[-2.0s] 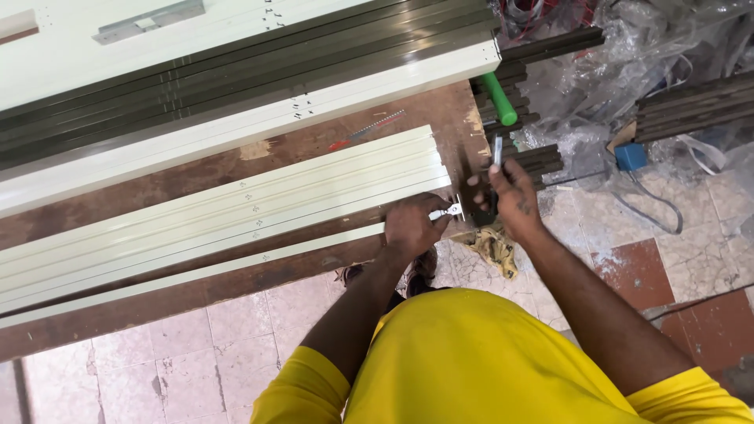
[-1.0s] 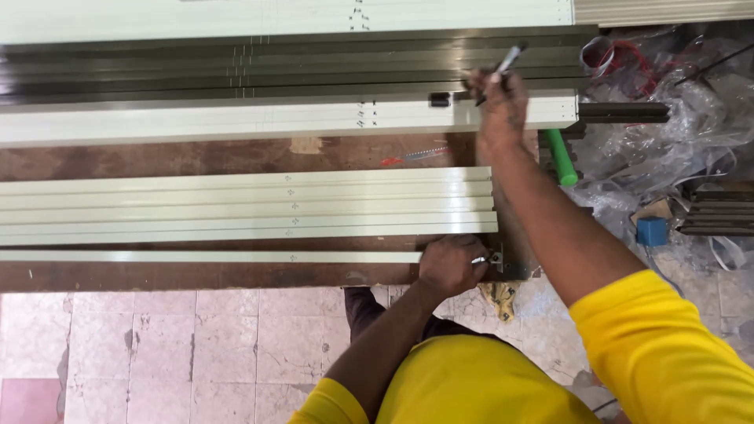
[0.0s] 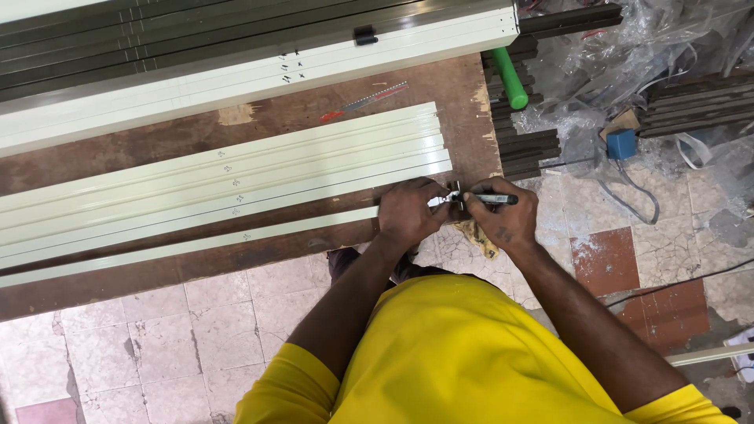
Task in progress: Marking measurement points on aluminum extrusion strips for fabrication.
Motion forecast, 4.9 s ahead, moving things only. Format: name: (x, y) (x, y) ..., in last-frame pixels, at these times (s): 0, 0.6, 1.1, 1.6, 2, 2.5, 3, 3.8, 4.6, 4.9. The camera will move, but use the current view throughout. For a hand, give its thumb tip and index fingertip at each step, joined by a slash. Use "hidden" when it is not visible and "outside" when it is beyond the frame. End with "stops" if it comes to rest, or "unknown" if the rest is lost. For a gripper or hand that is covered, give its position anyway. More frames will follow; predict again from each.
black and grey marker pen: (491, 199) (509, 182) (503, 191) (470, 178) (495, 165) (480, 170) (493, 162) (475, 164) (488, 160) (479, 158)
small metal bracket with holes: (445, 199) (444, 198) (476, 182) (447, 174) (449, 170) (444, 172) (447, 172) (452, 163) (443, 164) (439, 166)
white aluminum strip: (236, 238) (225, 240) (220, 234) stops
white aluminum strip: (236, 203) (236, 203) (221, 207) (223, 214) (223, 210) (222, 208) (214, 212) (220, 224) stops
white aluminum strip: (236, 191) (236, 191) (236, 191) (236, 191) (236, 191) (236, 191) (236, 191) (223, 200) stops
left hand: (447, 207)/(443, 195) (444, 208)/(439, 193) (414, 184)/(409, 167) (439, 184)/(433, 169) (447, 179)/(445, 167) (443, 181)/(440, 167) (441, 184)/(437, 167) (432, 179)/(424, 160) (446, 173)/(443, 159) (447, 175)/(442, 159)
right hand: (468, 195)/(474, 188) (471, 180)/(475, 177) (483, 188)/(490, 175) (460, 181)/(462, 162) (476, 163)/(475, 147) (463, 171)/(466, 160) (470, 160)/(473, 153) (464, 167)/(467, 146) (465, 160)/(467, 151) (465, 169)/(461, 153)

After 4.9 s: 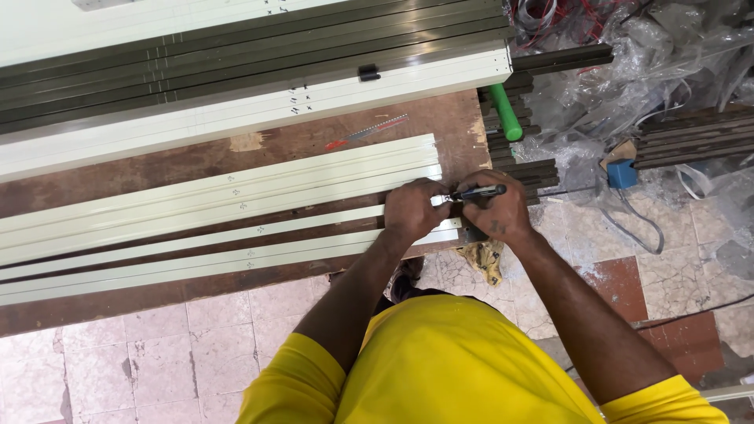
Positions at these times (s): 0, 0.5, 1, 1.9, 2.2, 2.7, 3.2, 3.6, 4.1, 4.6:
black and grey marker pen: (479, 192) (474, 202) (496, 191) (492, 183) (481, 185) (474, 193) (493, 181) (473, 175) (481, 167) (470, 166)
small metal bracket with holes: (442, 199) (446, 199) (469, 183) (446, 190) (443, 191) (448, 192) (466, 177) (445, 174) (443, 173) (436, 177)
white aluminum strip: (236, 234) (232, 237) (234, 250) stops
white aluminum strip: (236, 211) (236, 211) (232, 219) (239, 226) (236, 226) (231, 229) (234, 238) stops
white aluminum strip: (236, 194) (236, 194) (236, 194) (236, 194) (236, 194) (236, 194) (230, 204) (231, 208) (236, 211) (230, 213)
left hand: (450, 207)/(445, 193) (448, 208)/(444, 192) (401, 191)/(400, 174) (451, 199)/(447, 184) (450, 199)/(446, 184) (451, 200)/(447, 186) (409, 182)/(402, 159) (448, 181)/(446, 169) (446, 181)/(442, 168) (441, 186)/(440, 169)
right hand: (467, 202)/(463, 188) (462, 198)/(466, 180) (475, 189)/(486, 175) (467, 185)/(471, 179) (466, 196)/(464, 180) (463, 189)/(465, 173) (467, 180)/(479, 164) (458, 179)/(461, 155) (460, 169)/(465, 163) (454, 173)/(459, 164)

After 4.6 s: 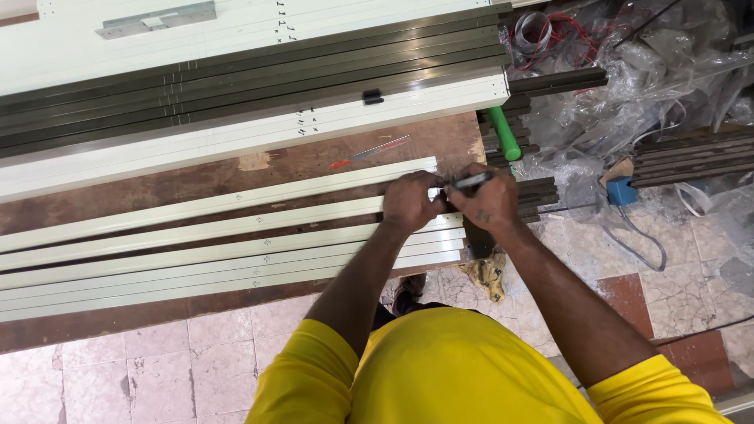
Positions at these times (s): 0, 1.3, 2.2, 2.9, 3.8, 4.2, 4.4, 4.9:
black and grey marker pen: (469, 181) (496, 168) (485, 160) (493, 178) (485, 171) (463, 176) (459, 174) (471, 182)
small metal bracket with holes: (436, 192) (443, 180) (441, 183) (469, 176) (442, 181) stops
left hand: (441, 201)/(440, 184) (444, 187)/(442, 175) (440, 193)/(438, 178) (418, 201)/(418, 174) (450, 201)/(448, 172) (449, 200)/(445, 177) (443, 196)/(440, 179) (450, 200)/(451, 172)
right hand: (453, 188)/(459, 179) (470, 170)/(471, 162) (460, 172)/(467, 166) (476, 187)/(485, 167) (463, 172)/(464, 168) (454, 187)/(453, 173) (445, 185)/(447, 173) (460, 174)/(461, 159)

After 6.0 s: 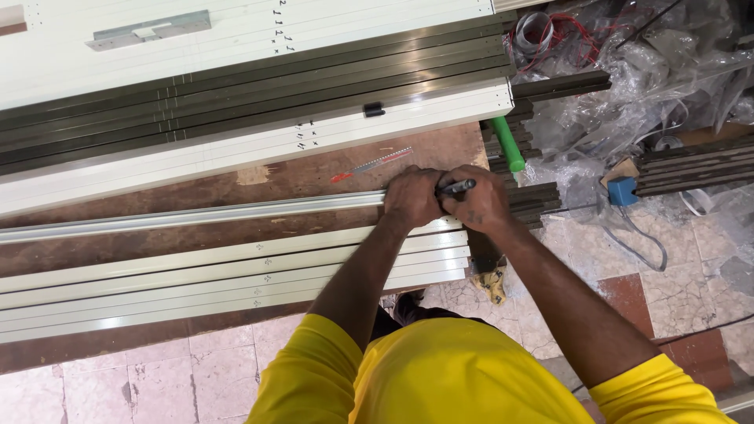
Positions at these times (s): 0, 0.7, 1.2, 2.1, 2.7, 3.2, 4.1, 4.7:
black and grey marker pen: (457, 187) (487, 188) (500, 200) (490, 202) (493, 199) (469, 199) (485, 201) (464, 195)
small metal bracket with holes: hidden (468, 184) (484, 190) (472, 199) (449, 202) (446, 205) (447, 201) hidden
white aluminum strip: (236, 252) (236, 252) (317, 206) (259, 221) (245, 226) stops
white aluminum strip: (236, 213) (246, 205) (248, 195) stops
left hand: (450, 208)/(445, 186) (426, 194)/(439, 165) (424, 196)/(421, 187) (424, 210)/(431, 195) (456, 221)/(456, 193) stops
right hand: (444, 195)/(446, 182) (475, 196)/(483, 173) (490, 198)/(501, 180) (479, 208)/(484, 185) (472, 201)/(472, 194) (460, 209)/(455, 194) (470, 196)/(470, 182) (450, 202)/(454, 193)

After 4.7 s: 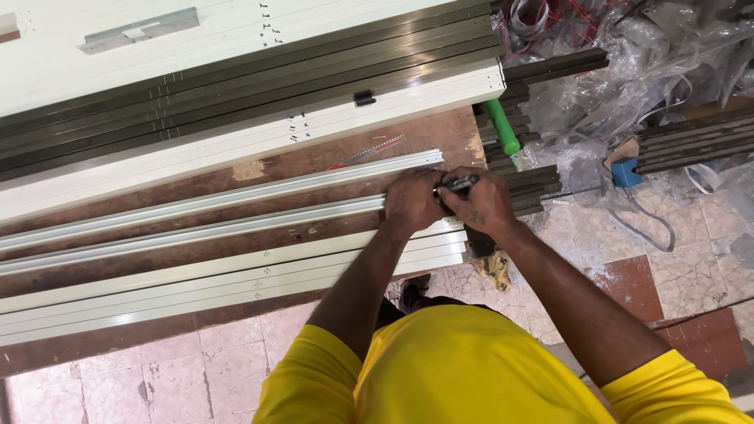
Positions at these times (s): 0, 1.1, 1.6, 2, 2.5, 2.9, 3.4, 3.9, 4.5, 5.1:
black and grey marker pen: (458, 184) (516, 193) (512, 210) (492, 206) (486, 204) (482, 205) (487, 197) (471, 196) (502, 191) (461, 202)
small metal bracket with holes: hidden (494, 183) (486, 200) (470, 201) (465, 199) (448, 203) stops
white aluminum strip: (236, 263) (236, 263) (233, 246) (234, 239) (232, 239) (240, 242) (239, 241) stops
left hand: (452, 205)/(447, 181) (417, 209)/(420, 194) (431, 235)/(414, 198) (410, 224)/(415, 202) (413, 220)/(414, 199) (462, 220)/(454, 182) (459, 221)/(452, 189) (460, 221)/(451, 197) (461, 221)/(451, 189) (452, 213)/(451, 193)
right hand: (444, 192)/(448, 182) (506, 191)/(510, 176) (490, 207)/(504, 193) (479, 212)/(485, 191) (474, 210)/(481, 188) (473, 212)/(469, 189) (468, 201)/(471, 194) (463, 207)/(458, 192) (479, 187)/(480, 178) (446, 209)/(448, 196)

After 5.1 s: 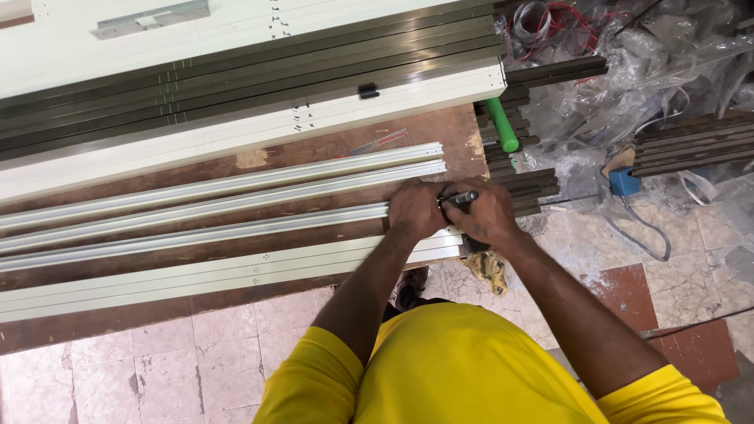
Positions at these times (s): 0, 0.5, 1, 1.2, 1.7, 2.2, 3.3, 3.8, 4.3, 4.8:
black and grey marker pen: (461, 198) (468, 203) (523, 208) (511, 209) (502, 212) (480, 212) (473, 204) (475, 209) (516, 206) (520, 213)
small metal bracket with holes: (447, 200) (446, 200) (499, 201) (486, 203) (478, 208) (447, 212) (446, 213) (447, 214) (493, 199) (495, 203)
white aluminum strip: (236, 261) (236, 261) (235, 257) (236, 252) (232, 245) (241, 245) (237, 244) (236, 245) (234, 246) (235, 229)
left hand: (452, 210)/(452, 190) (443, 214)/(448, 187) (426, 226)/(416, 225) (432, 217)/(416, 205) (412, 227)/(410, 216) (451, 229)/(445, 193) (457, 227)/(452, 202) (449, 223)/(452, 187) (412, 208)/(422, 183) (411, 203)/(399, 142)
right hand: (446, 205)/(448, 192) (458, 211)/(465, 187) (510, 209)/(516, 194) (490, 206)/(503, 197) (486, 213)/(494, 197) (472, 219)/(468, 197) (462, 217)/(458, 201) (461, 214)/(463, 201) (499, 210)/(512, 188) (499, 209)/(513, 197)

